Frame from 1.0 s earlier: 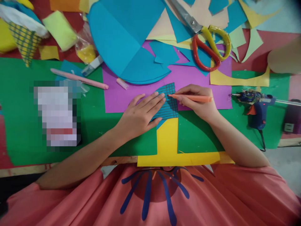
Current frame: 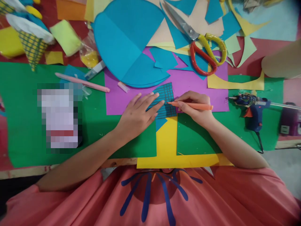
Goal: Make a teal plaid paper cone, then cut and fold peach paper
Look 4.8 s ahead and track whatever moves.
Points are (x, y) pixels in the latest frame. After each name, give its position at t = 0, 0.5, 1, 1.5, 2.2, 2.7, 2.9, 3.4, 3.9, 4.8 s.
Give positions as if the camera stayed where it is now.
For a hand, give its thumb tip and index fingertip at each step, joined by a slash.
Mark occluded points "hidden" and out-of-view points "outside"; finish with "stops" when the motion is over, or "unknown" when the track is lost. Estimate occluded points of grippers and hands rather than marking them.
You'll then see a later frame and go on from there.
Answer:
teal plaid paper piece: (165, 102) (165, 103) (165, 102) (165, 102) (165, 109) (159, 103) (161, 104) (170, 108) (169, 112) (168, 112)
orange marker pen: (191, 105) (190, 105) (190, 108) (190, 110) (186, 100) (182, 115) (190, 108) (192, 101) (189, 98) (188, 100)
left hand: (156, 113)/(163, 101) (157, 113)/(164, 102) (157, 114)/(164, 101) (157, 114)/(164, 102) (152, 114)/(167, 108) (158, 115)/(160, 100) (157, 116)/(164, 102) stops
right hand: (175, 103)/(174, 104) (172, 103)/(174, 105) (174, 107)/(177, 112) (173, 111)/(179, 116) (175, 106)/(173, 89) (171, 121)/(166, 111) (176, 117)/(174, 102) (178, 107)/(177, 93) (179, 93)/(177, 97) (174, 96)/(176, 102)

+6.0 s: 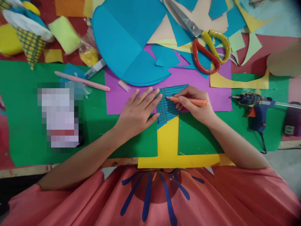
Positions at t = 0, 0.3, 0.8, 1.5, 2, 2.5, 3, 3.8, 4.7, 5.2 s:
orange marker pen: (188, 101) (189, 102) (191, 106) (189, 109) (189, 112) (197, 100) (191, 98) (191, 98) (193, 102) (199, 99)
left hand: (159, 113)/(162, 95) (159, 113)/(162, 95) (158, 113)/(163, 94) (160, 114)/(160, 93) (160, 114)/(160, 93) (160, 116)/(162, 96) (160, 120)/(169, 106) (160, 120)/(169, 106) (160, 120)/(167, 104) (160, 117)/(165, 101)
right hand: (176, 98)/(176, 99) (176, 99)/(177, 103) (178, 103)/(180, 109) (176, 105)/(178, 111) (175, 111)/(184, 118) (184, 95)/(185, 101) (180, 93)/(180, 97) (179, 94)/(179, 98) (181, 99)/(181, 104) (188, 94)/(186, 101)

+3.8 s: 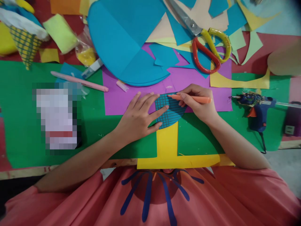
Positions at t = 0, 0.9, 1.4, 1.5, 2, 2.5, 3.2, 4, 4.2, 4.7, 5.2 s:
teal plaid paper piece: (169, 109) (169, 109) (168, 105) (167, 101) (167, 100) (167, 99) (167, 99) (168, 106) (169, 113) stops
orange marker pen: (190, 99) (193, 102) (198, 99) (197, 101) (190, 103) (190, 105) (190, 110) (202, 95) (198, 96) (194, 101) (193, 101)
left hand: (160, 120)/(168, 107) (160, 120)/(166, 104) (159, 118)/(164, 101) (157, 114)/(163, 98) (157, 114)/(165, 101) (158, 114)/(165, 101) (157, 114)/(166, 101) (159, 118)/(165, 107) (161, 121)/(168, 111) stops
right hand: (178, 94)/(178, 98) (181, 99)/(181, 105) (187, 94)/(186, 101) (185, 94)/(184, 101) (177, 98)/(179, 105) (178, 102)/(180, 109) (178, 108)/(186, 115) (194, 84)/(186, 93) (188, 89)/(181, 94) (178, 96)/(178, 99) (177, 98)/(178, 101)

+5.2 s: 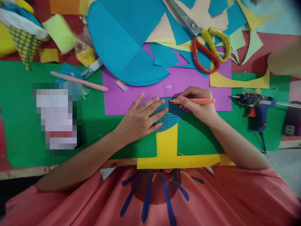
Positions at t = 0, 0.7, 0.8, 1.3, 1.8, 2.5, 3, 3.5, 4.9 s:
teal plaid paper piece: (168, 113) (168, 113) (167, 110) (166, 108) (166, 107) (167, 99) (167, 99) (167, 99) (168, 113)
left hand: (161, 121)/(168, 111) (161, 121)/(167, 107) (161, 120)/(165, 105) (159, 117)/(164, 102) (159, 117)/(163, 102) (160, 110)/(164, 94) (160, 111)/(164, 94) (160, 111)/(164, 94) (162, 121)/(170, 112)
right hand: (177, 98)/(178, 101) (178, 99)/(179, 104) (180, 95)/(181, 100) (175, 100)/(176, 102) (174, 106)/(178, 110) (176, 99)/(180, 103) (176, 100)/(178, 105) (175, 106)/(181, 111) (176, 99)/(176, 99)

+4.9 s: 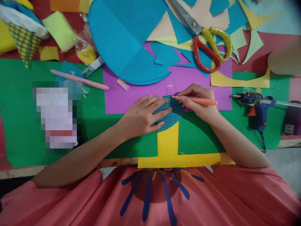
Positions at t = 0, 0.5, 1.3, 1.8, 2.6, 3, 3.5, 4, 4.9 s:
teal plaid paper piece: (168, 112) (169, 112) (167, 105) (167, 104) (167, 104) (166, 99) stops
left hand: (163, 120)/(171, 111) (163, 119)/(171, 111) (161, 115)/(168, 101) (160, 113)/(168, 103) (161, 114)/(167, 103) (160, 110)/(167, 99) (159, 111)/(167, 103) (159, 110)/(167, 103) (162, 115)/(167, 103)
right hand: (178, 98)/(177, 98) (176, 99)/(177, 100) (180, 96)/(182, 100) (176, 99)/(175, 100) (181, 97)/(183, 103) (178, 99)/(178, 102) (176, 101)/(176, 104) (175, 104)/(179, 109) (177, 106)/(183, 111)

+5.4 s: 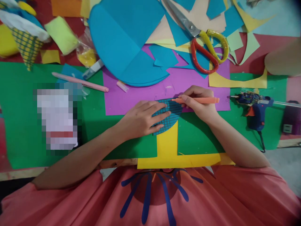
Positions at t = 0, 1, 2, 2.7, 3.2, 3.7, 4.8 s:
teal plaid paper piece: (166, 114) (166, 114) (164, 106) (162, 102) (162, 101) (162, 101) (165, 111)
orange marker pen: (196, 100) (194, 102) (189, 101) (194, 102) (191, 104) (193, 105) (196, 99)
left hand: (162, 123)/(170, 114) (162, 122)/(169, 113) (160, 115)/(166, 105) (159, 113)/(166, 101) (160, 113)/(166, 104) (160, 113)/(167, 105) (162, 121)/(168, 111)
right hand: (179, 96)/(180, 101) (176, 101)/(180, 106) (174, 100)/(172, 100) (177, 98)/(178, 103) (174, 102)/(175, 106) (174, 104)/(177, 109) (180, 94)/(180, 99)

